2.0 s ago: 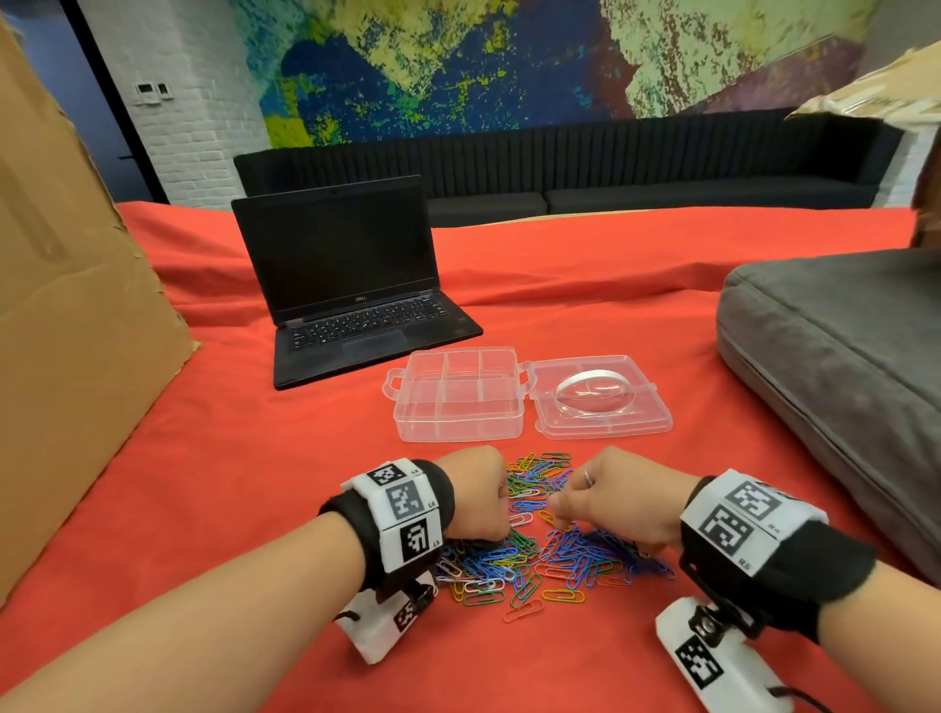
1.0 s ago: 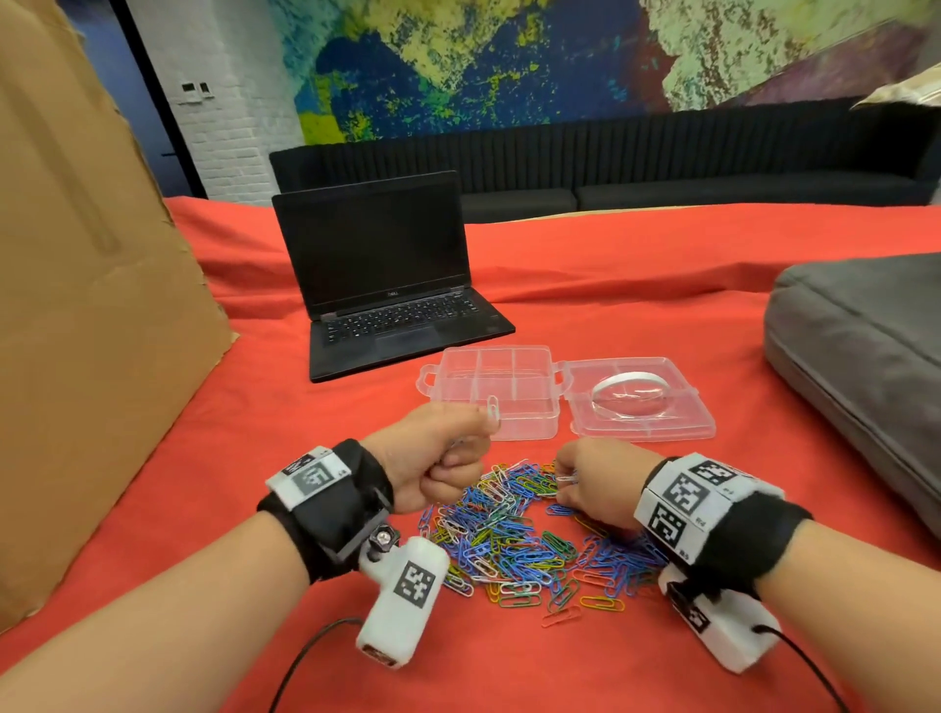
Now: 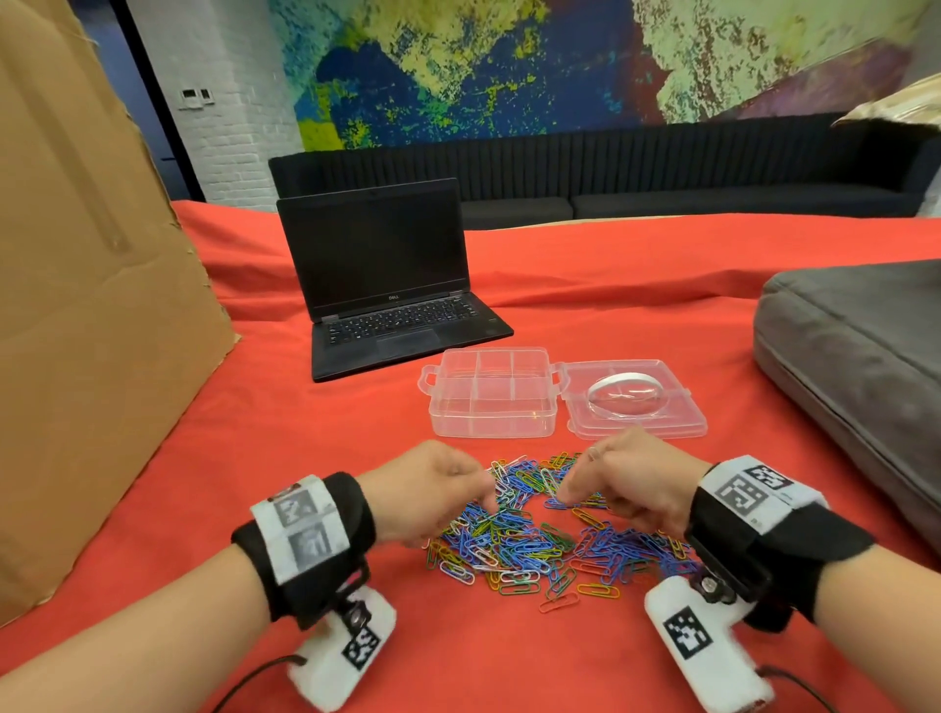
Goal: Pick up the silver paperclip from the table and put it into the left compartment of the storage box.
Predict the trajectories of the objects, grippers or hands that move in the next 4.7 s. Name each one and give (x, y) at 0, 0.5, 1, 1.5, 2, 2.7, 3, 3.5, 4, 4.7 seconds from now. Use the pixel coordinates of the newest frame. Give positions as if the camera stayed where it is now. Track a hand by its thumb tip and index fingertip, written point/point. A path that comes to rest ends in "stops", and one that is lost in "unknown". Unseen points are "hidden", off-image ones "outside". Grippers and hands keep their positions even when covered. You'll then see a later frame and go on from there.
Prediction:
first bunch of silver paperclips: hidden hidden hidden (437, 477) (410, 477) (407, 477) (427, 483) hidden hidden hidden
second bunch of silver paperclips: (606, 457) (620, 458) (593, 497) (575, 513) (558, 528) (571, 501) (609, 465) hidden hidden hidden
left hand: (493, 480)/(494, 507) (494, 537)/(486, 529) (498, 535)/(494, 542) (488, 496)/(479, 502) (447, 445)/(435, 456) (444, 427)/(442, 452) (476, 499)/(472, 509) (532, 547)/(531, 548) (527, 549)/(511, 557) (506, 514)/(503, 524)
right hand: (564, 503)/(571, 494) (587, 446)/(593, 448) (568, 484)/(543, 497) (517, 551)/(525, 566) (538, 548)/(540, 551) (542, 546)/(548, 550) (578, 444)/(596, 457) (573, 542)/(590, 549) (567, 551)/(561, 546) (555, 558)/(552, 562)

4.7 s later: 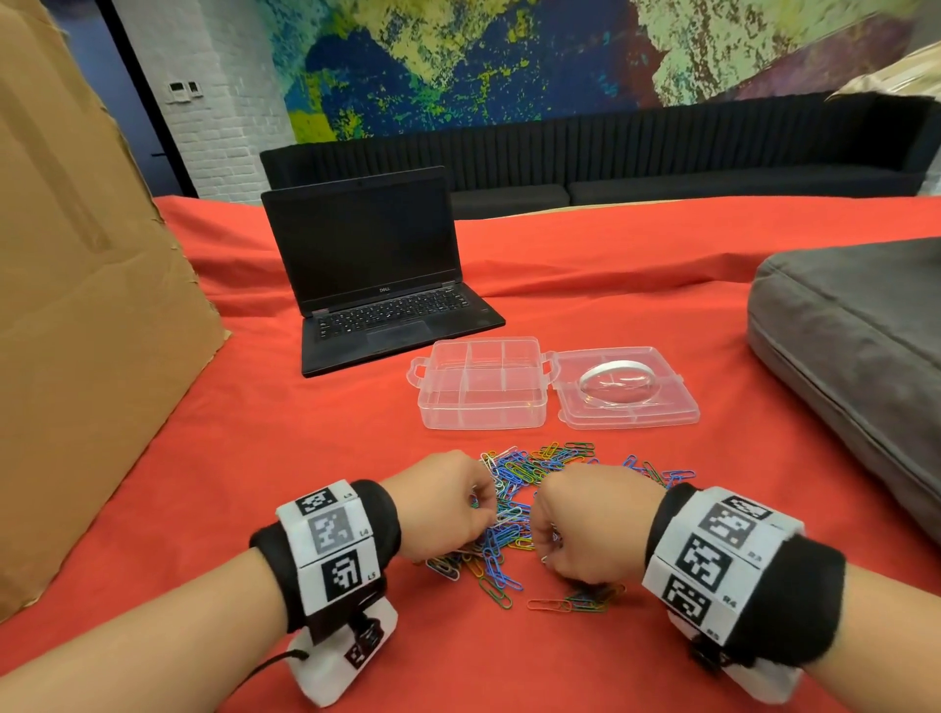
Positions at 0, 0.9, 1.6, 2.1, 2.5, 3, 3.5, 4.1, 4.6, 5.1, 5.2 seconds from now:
first bunch of silver paperclips: hidden (468, 336) (437, 370) stops
second bunch of silver paperclips: hidden (526, 339) (526, 350) (516, 357) (495, 356) (502, 362) stops
left hand: (495, 507)/(492, 517) (464, 360)/(453, 371) (457, 349)/(436, 368) (451, 338)/(440, 366) (427, 351)/(431, 360) (446, 403)/(439, 398) (430, 379)/(429, 378) (433, 342)/(443, 351) (439, 354)/(437, 354) (446, 400)/(444, 403) (442, 393)/(433, 399)
right hand: (544, 551)/(541, 554) (522, 330)/(522, 341) (523, 345)/(524, 354) (514, 352)/(514, 360) (493, 351)/(494, 358) (501, 357)/(502, 362) stops

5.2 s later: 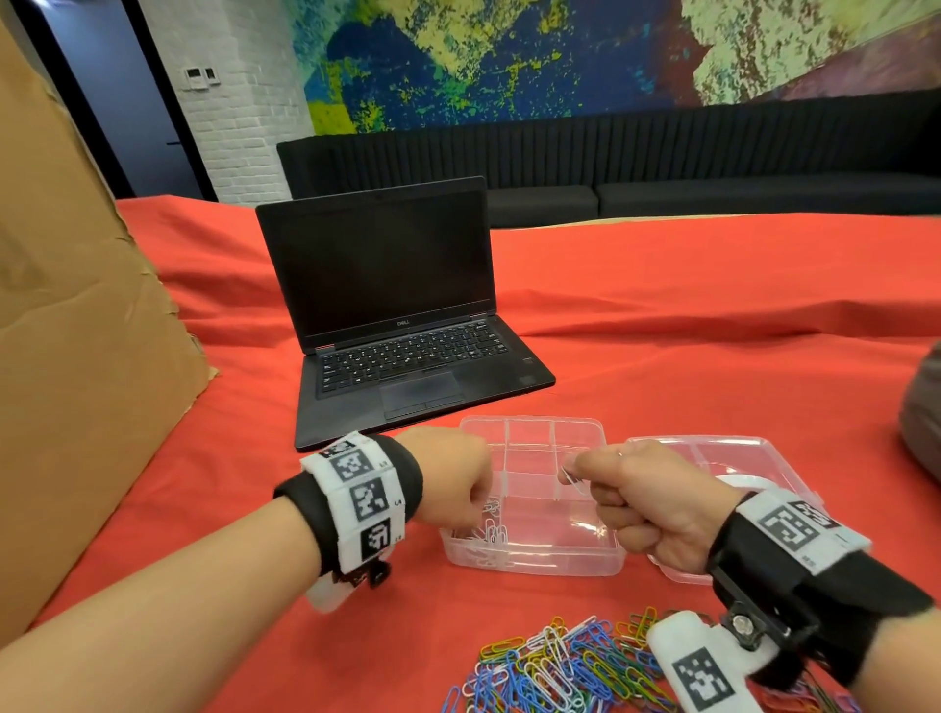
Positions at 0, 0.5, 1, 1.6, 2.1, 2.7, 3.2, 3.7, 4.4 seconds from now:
left hand: (477, 508)/(464, 515) (489, 428)/(488, 432) (476, 467)/(466, 455) (471, 439)/(458, 442) (450, 435)/(453, 444) (476, 475)/(466, 487) (484, 465)/(471, 480) (463, 461)/(482, 467) (476, 472)/(478, 469)
right hand: (567, 470)/(568, 481) (568, 470)/(568, 481) (569, 466)/(568, 480) (568, 468)/(569, 480) (561, 470)/(560, 478) (564, 476)/(564, 482) (569, 474)/(570, 485) (528, 471)/(511, 473) (558, 533)/(548, 544)

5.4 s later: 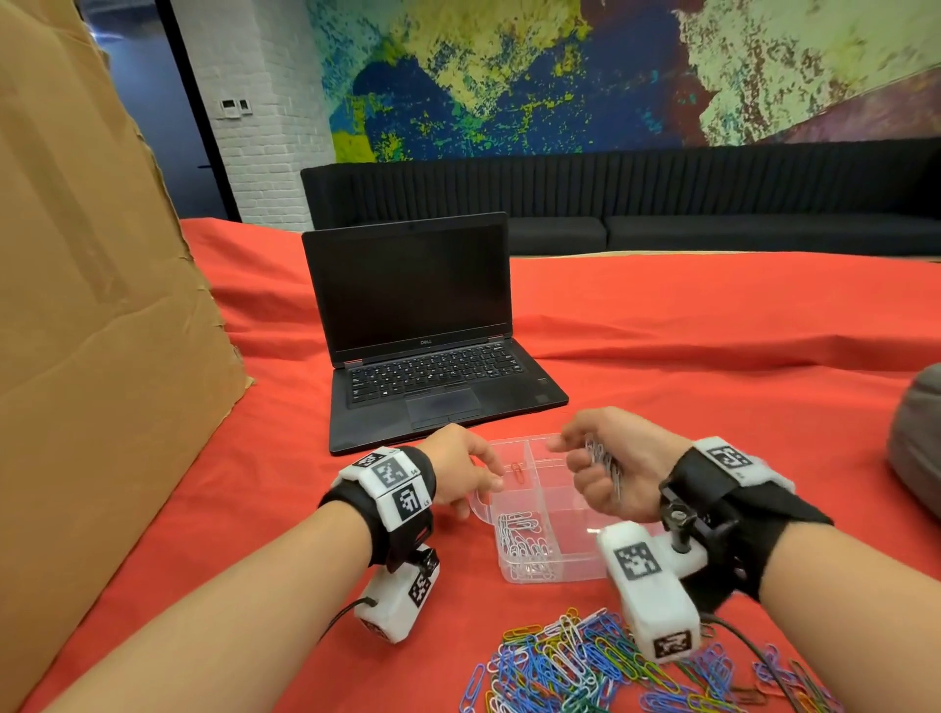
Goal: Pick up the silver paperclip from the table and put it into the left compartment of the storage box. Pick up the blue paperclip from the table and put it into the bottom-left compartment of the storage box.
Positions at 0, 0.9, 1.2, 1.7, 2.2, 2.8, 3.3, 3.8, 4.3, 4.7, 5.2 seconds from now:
clear plastic storage box: (566, 509) (569, 507) (567, 509) (590, 514) stops
second bunch of silver paperclips: (603, 463) (536, 481) (526, 534) stops
left hand: (501, 482)/(502, 476) (488, 472)/(505, 476) (498, 468)/(503, 465) (510, 481)/(511, 492) outside/(655, 692) outside outside (712, 701)/outside (728, 669)/(722, 651) (707, 652)/(695, 659) (703, 626)/(705, 637)
right hand: (558, 445)/(552, 454) (542, 428)/(512, 438) (560, 451)/(546, 451) (675, 521)/(641, 526) outside outside outside outside outside outside outside

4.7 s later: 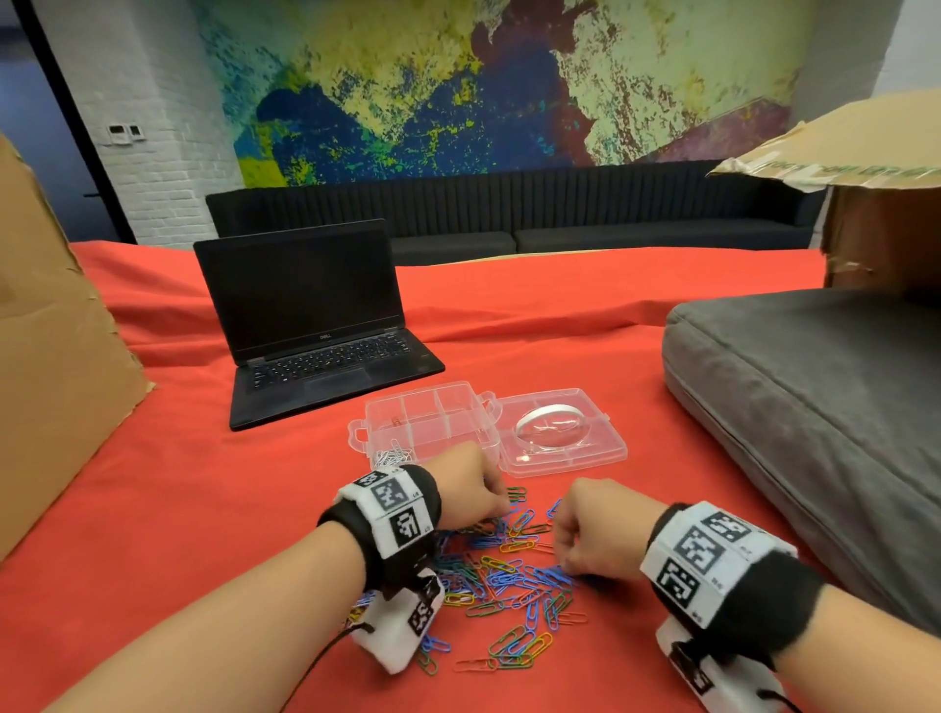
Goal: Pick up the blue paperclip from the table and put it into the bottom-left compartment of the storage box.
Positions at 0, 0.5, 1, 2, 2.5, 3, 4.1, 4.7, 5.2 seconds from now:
first bunch of blue paperclips: hidden (488, 470) (500, 480) (527, 501) (490, 461) (482, 482) hidden (443, 489) hidden
second bunch of blue paperclips: (626, 544) (633, 540) (612, 531) hidden hidden (654, 535) (630, 525) (582, 555) (609, 517)
left hand: (510, 503)/(504, 511) (491, 473)/(488, 477) (548, 496)/(531, 517) (528, 504)/(521, 503) (498, 421)/(485, 460) (508, 445)/(520, 454) (521, 561)/(517, 568) (477, 444)/(458, 465) (494, 558)/(482, 562)
right hand: (562, 559)/(559, 560) (592, 525)/(594, 538) (583, 556)/(590, 562) (604, 564)/(624, 585) (623, 566)/(624, 579) (634, 482)/(619, 505) (602, 506)/(612, 513) (567, 579)/(603, 584) (571, 484)/(587, 500)

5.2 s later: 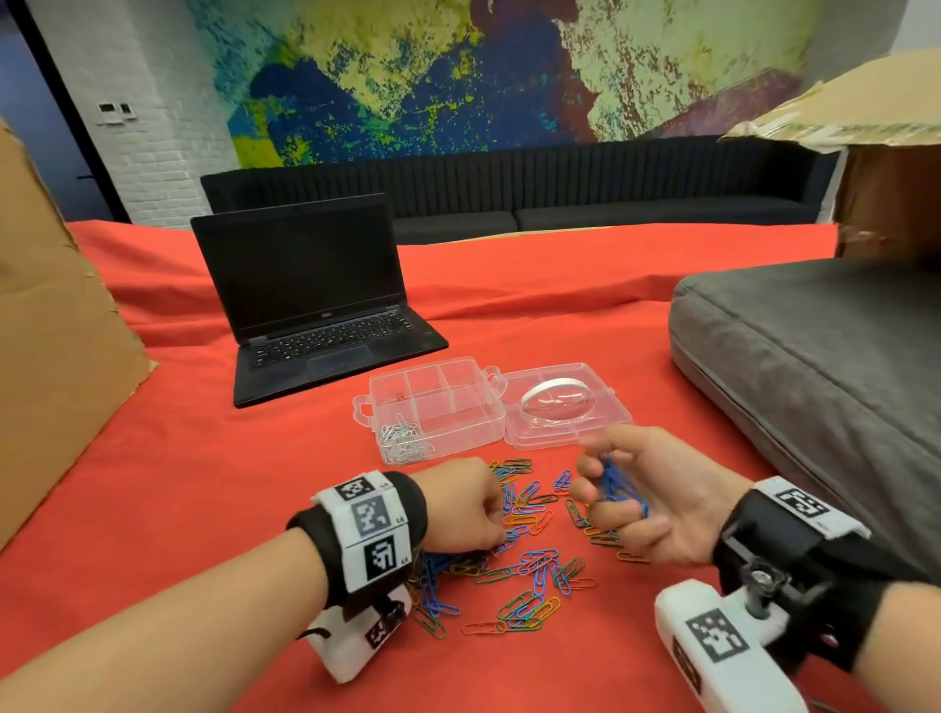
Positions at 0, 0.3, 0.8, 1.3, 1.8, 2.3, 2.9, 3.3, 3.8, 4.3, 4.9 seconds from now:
second bunch of blue paperclips: (617, 484) (556, 509) (591, 474) (548, 504) (557, 508) (579, 517) (638, 518) (615, 528) (631, 525) (626, 492) (665, 481)
left hand: (501, 527)/(489, 531) (478, 487)/(475, 489) (506, 494)/(487, 515) (502, 530)/(495, 524) (510, 518)/(497, 524) (497, 457)/(477, 487) (514, 560)/(506, 570) (491, 486)/(489, 490) (552, 566)/(526, 560) (503, 503)/(496, 509) (588, 489)/(565, 498)
right hand: (579, 452)/(595, 468) (539, 537)/(540, 542) (565, 470)/(574, 466) (527, 525)/(510, 527) (554, 521)/(558, 533) (575, 551)/(588, 552) (602, 484)/(619, 505) (585, 555)/(582, 576) (605, 540)/(609, 565) (586, 521)/(613, 534) (628, 502)/(629, 518)

